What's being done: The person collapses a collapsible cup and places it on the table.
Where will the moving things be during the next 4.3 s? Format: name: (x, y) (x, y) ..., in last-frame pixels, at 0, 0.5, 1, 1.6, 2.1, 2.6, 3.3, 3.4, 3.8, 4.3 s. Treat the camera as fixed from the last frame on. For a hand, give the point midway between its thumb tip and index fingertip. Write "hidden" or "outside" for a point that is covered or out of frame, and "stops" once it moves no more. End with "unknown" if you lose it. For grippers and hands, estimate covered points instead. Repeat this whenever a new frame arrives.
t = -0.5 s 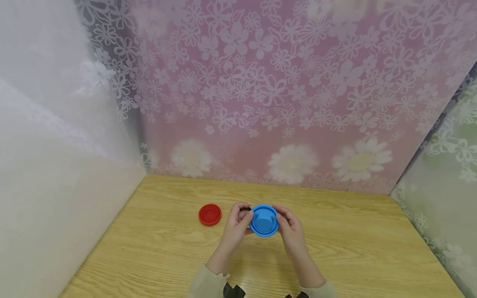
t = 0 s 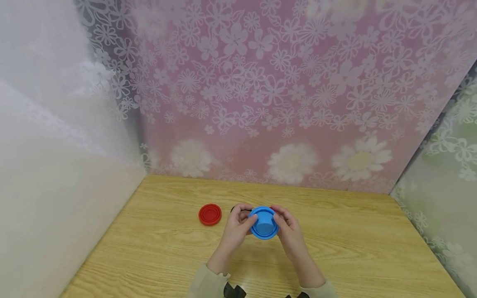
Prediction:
blue collapsible cup: (264, 223) (263, 223) (262, 223) (261, 223) (261, 223) (260, 224) (265, 220) (267, 218) (264, 214) (264, 213)

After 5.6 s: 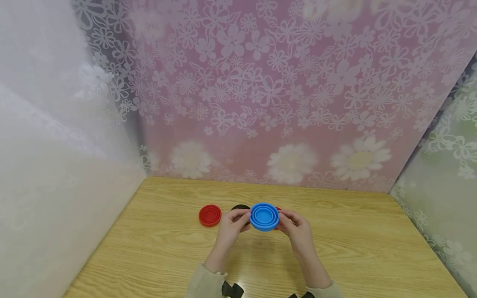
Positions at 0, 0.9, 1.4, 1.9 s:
blue collapsible cup: (265, 217) (285, 218) (307, 218) (306, 221)
left hand: (256, 212) (279, 211) (301, 215) (303, 218)
right hand: (283, 213) (302, 214) (322, 214) (323, 219)

